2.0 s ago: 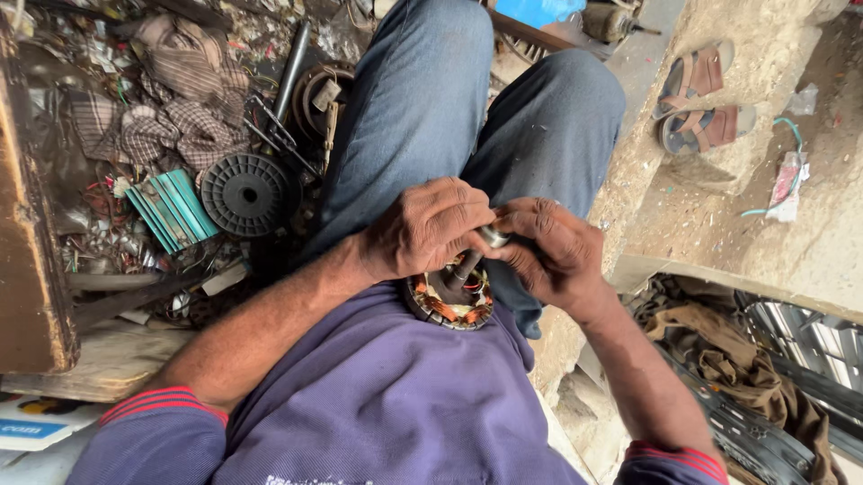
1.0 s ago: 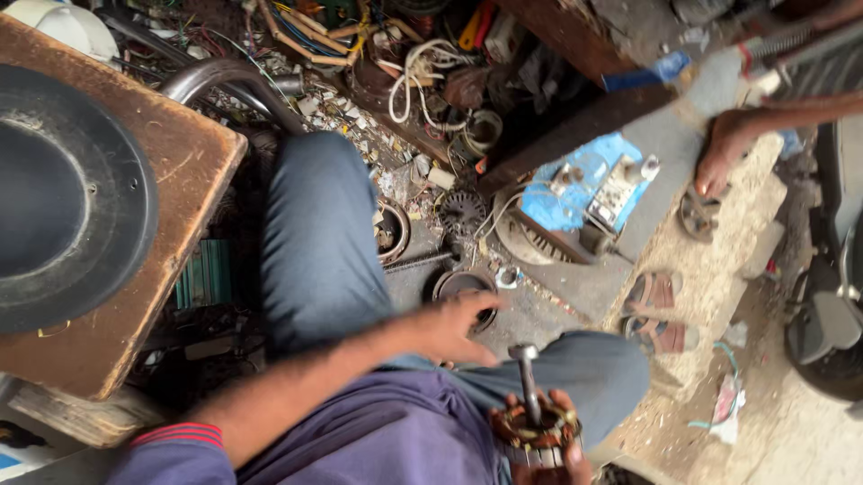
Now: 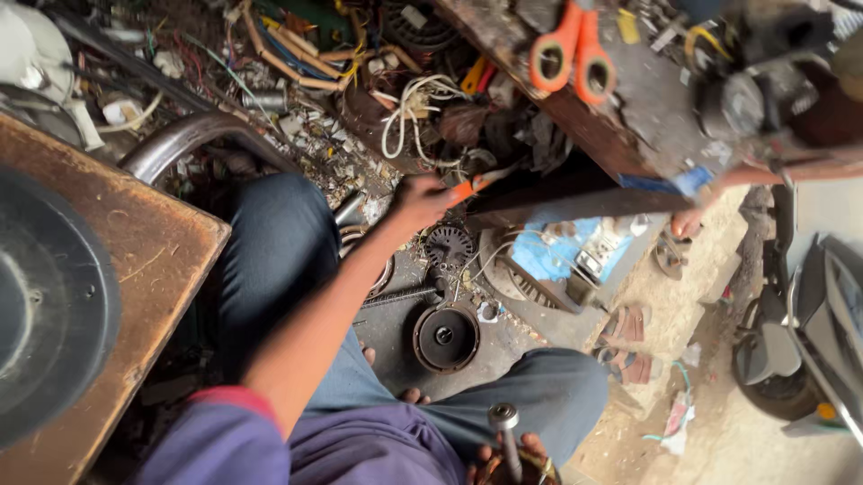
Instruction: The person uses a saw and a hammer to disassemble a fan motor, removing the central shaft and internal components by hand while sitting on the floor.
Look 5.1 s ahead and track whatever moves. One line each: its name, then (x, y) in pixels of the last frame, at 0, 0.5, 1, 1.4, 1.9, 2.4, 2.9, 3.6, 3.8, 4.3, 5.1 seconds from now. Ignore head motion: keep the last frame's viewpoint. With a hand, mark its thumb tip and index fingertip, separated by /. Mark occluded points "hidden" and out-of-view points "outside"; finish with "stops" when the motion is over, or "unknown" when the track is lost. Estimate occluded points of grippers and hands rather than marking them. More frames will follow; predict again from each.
copper-wound fan motor stator with shaft: (514, 465) outside outside outside outside outside outside outside outside outside outside
hacksaw blade with orange end: (475, 186) (425, 306) outside outside outside outside outside (493, 429) outside outside (536, 474)
left hand: (455, 194)/(449, 200) (395, 366)/(414, 332) outside outside outside outside outside outside/(443, 442) outside outside outside
right hand: (553, 473)/(524, 430) outside/(538, 471) outside outside outside/(529, 474) outside/(535, 467) outside/(518, 480) outside/(515, 451) outside/(507, 446) outside/(513, 448) outside/(498, 453)

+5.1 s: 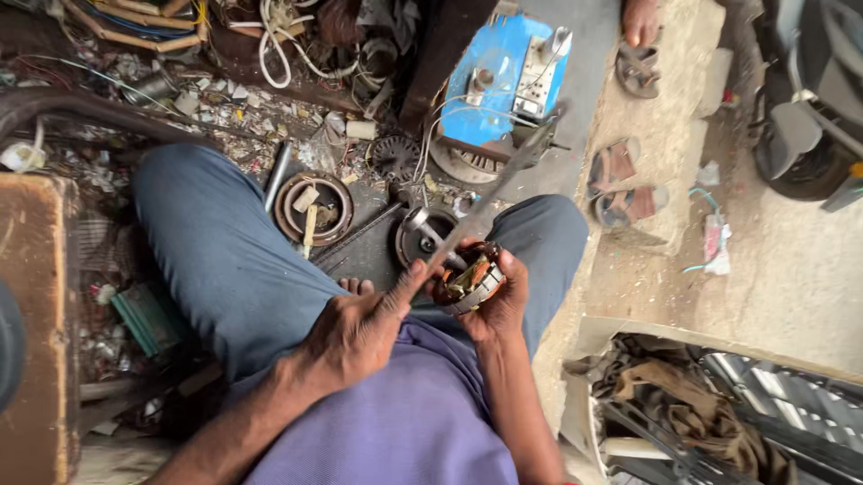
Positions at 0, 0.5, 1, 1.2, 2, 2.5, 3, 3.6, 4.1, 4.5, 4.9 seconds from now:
copper-wound fan motor stator with shaft: (468, 276) (468, 278) (479, 270) (473, 279) (514, 329) (532, 324) (527, 323) (486, 298) stops
hacksaw blade with orange end: (475, 216) (473, 280) (491, 283) (519, 206) (264, 178) (282, 191) (286, 230) (501, 252) (525, 286) (613, 330) (487, 254)
left hand: (400, 309)/(411, 256) (410, 330)/(425, 304) (407, 330)/(444, 300) (402, 318)/(423, 267) (305, 272)/(288, 214) (309, 285)/(284, 229) (315, 289)/(286, 229) (387, 349)/(396, 320) (423, 363)/(452, 345) (420, 357)/(434, 356) (410, 331)/(442, 286)
right hand: (507, 256)/(465, 245) (511, 254)/(467, 241) (519, 261)/(469, 240) (525, 257)/(475, 229) (586, 298)/(514, 256) (591, 306)/(528, 274) (596, 314)/(522, 268) (537, 280)/(492, 250) (521, 277)/(490, 255) (527, 275)/(492, 256) (530, 266)/(492, 254)

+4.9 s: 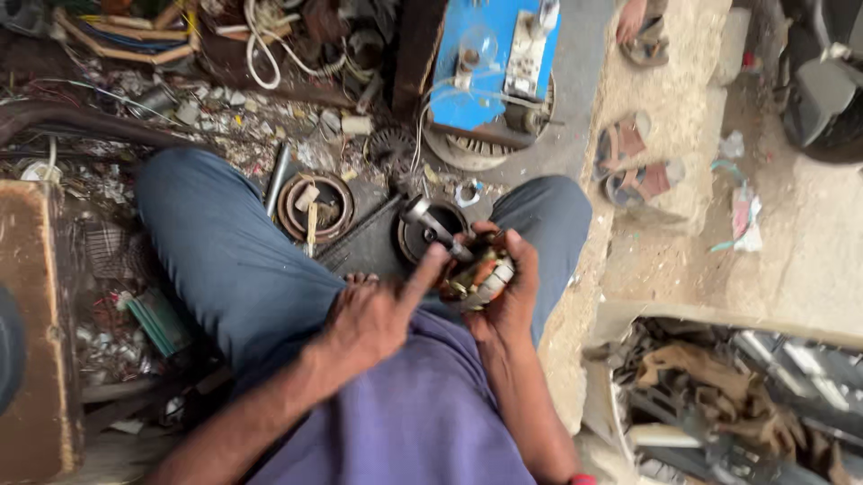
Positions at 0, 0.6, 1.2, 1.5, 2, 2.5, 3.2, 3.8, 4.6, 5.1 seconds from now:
copper-wound fan motor stator with shaft: (473, 268) (480, 266) (491, 256) (515, 260) (473, 256) (479, 250) (476, 253) (479, 259) (464, 255) (477, 236)
hacksaw blade with orange end: (468, 222) (505, 214) (541, 206) (474, 139) (476, 259) (518, 210) (496, 188) (477, 148) (466, 259) (488, 211)
left hand: (397, 305)/(422, 256) (411, 287)/(442, 234) (418, 299)/(448, 251) (401, 307)/(409, 257) (396, 301)/(405, 285) (412, 294)/(435, 261) (400, 281)/(446, 221) (381, 282)/(368, 267) (399, 306)/(388, 290) (412, 284)/(422, 251)
right hand: (516, 233)/(478, 224) (518, 226)/(476, 225) (531, 231)/(492, 229) (578, 255)/(526, 216) (503, 241)/(486, 218) (503, 225)/(485, 209) (514, 219)/(488, 209) (510, 229)/(485, 215) (491, 235)/(472, 212) (501, 205)/(480, 190)

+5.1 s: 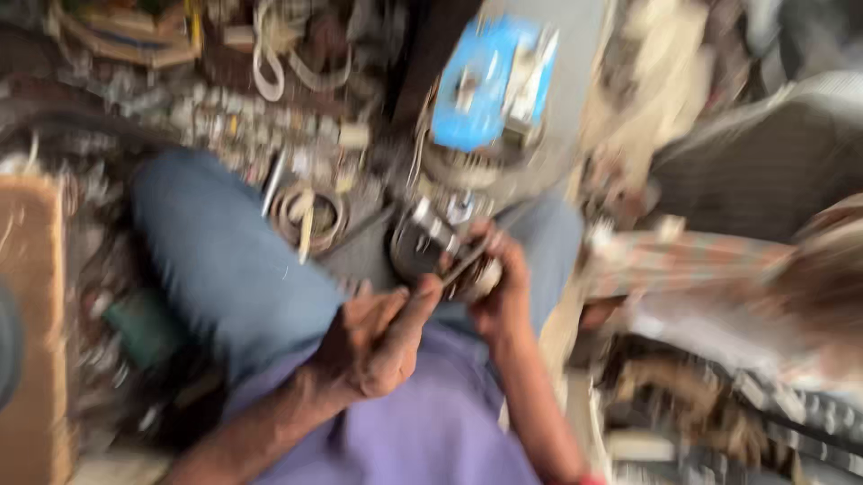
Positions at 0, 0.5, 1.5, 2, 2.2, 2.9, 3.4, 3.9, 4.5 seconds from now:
copper-wound fan motor stator with shaft: (468, 267) (458, 267) (453, 270) (462, 280) (459, 287) (463, 278) (466, 277) (465, 273) (472, 275)
hacksaw blade with orange end: (485, 242) (503, 190) (465, 187) (489, 203) (476, 235) (458, 268) (456, 288) (591, 265) (496, 194)
left hand: (410, 312)/(426, 278) (408, 296)/(429, 244) (402, 296)/(406, 232) (390, 304)/(397, 273) (391, 307)/(424, 259) (402, 325)/(420, 286) (405, 337)/(408, 320) (409, 331)/(403, 320) (410, 299)/(439, 238)
right hand: (490, 238)/(470, 224) (492, 224)/(474, 216) (501, 222)/(479, 215) (498, 260)/(467, 245) (491, 255)/(459, 245) (500, 257)/(472, 255) (504, 259)/(471, 260) (507, 255)/(473, 254) (509, 236)/(471, 233)

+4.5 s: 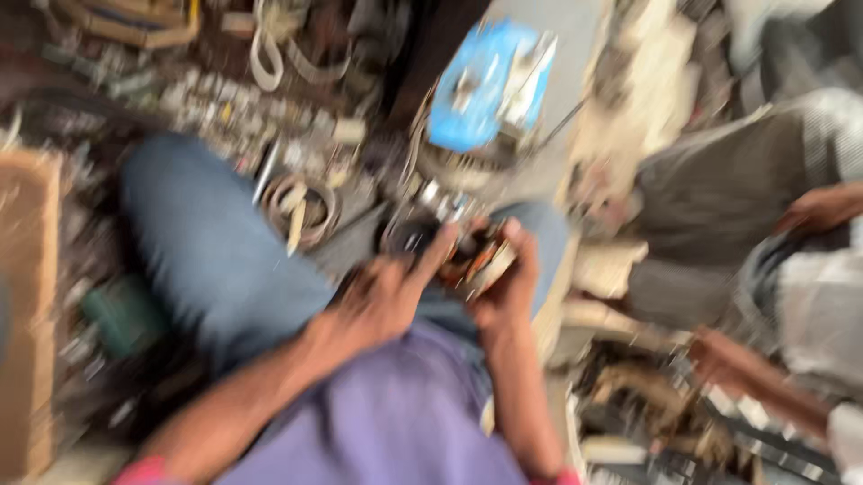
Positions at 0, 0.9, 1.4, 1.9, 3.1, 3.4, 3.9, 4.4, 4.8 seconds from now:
copper-wound fan motor stator with shaft: (477, 259) (499, 268) (467, 278) (463, 276) (495, 310) (516, 329) (519, 339) (512, 314) (499, 291)
hacksaw blade with orange end: (510, 178) (474, 182) (486, 247) (472, 259) (217, 155) (247, 153) (274, 166) (268, 189) (261, 183)
left hand: (416, 279)/(452, 218) (415, 289)/(411, 230) (399, 305)/(442, 263) (404, 311)/(442, 265) (298, 268)/(246, 209) (295, 268)/(281, 243) (297, 273)/(292, 245) (297, 288)/(298, 254) (293, 274)/(298, 275)
right hand: (517, 222)/(478, 217) (555, 252)/(509, 225) (493, 255)/(472, 239) (489, 258)/(470, 244) (563, 285)/(490, 248) (581, 316)/(508, 273) (590, 327)/(513, 282) (578, 301)/(507, 252) (560, 285)/(498, 240)

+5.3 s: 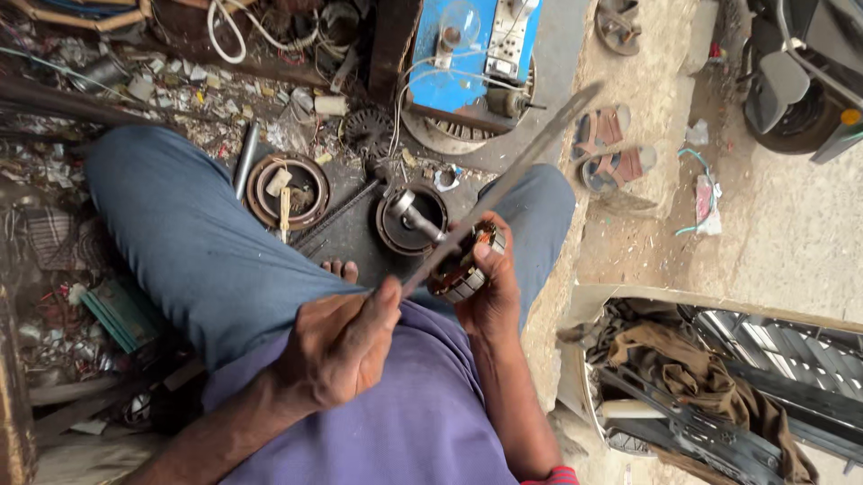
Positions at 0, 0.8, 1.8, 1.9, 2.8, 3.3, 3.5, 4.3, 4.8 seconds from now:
copper-wound fan motor stator with shaft: (462, 260) (469, 251) (466, 258) (462, 253) (461, 253) (469, 238) (477, 239) (446, 261) (447, 251)
hacksaw blade with orange end: (488, 202) (443, 203) (472, 201) (463, 197) (470, 215) (422, 222) (489, 132) (456, 249) (446, 172)
left hand: (388, 309)/(395, 270) (386, 290)/(379, 242) (390, 300)/(402, 251) (389, 295)/(399, 242) (398, 303)/(428, 249) (397, 287)/(416, 242) (400, 272)/(412, 230) (387, 305)/(402, 265) (384, 289)/(423, 242)
right hand: (483, 254)/(480, 217) (504, 239)/(473, 211) (495, 255)/(478, 209) (500, 261)/(477, 210) (467, 259)/(477, 211) (481, 244)/(486, 202) (487, 234)/(488, 196) (476, 247)/(460, 218) (472, 243)/(458, 222)

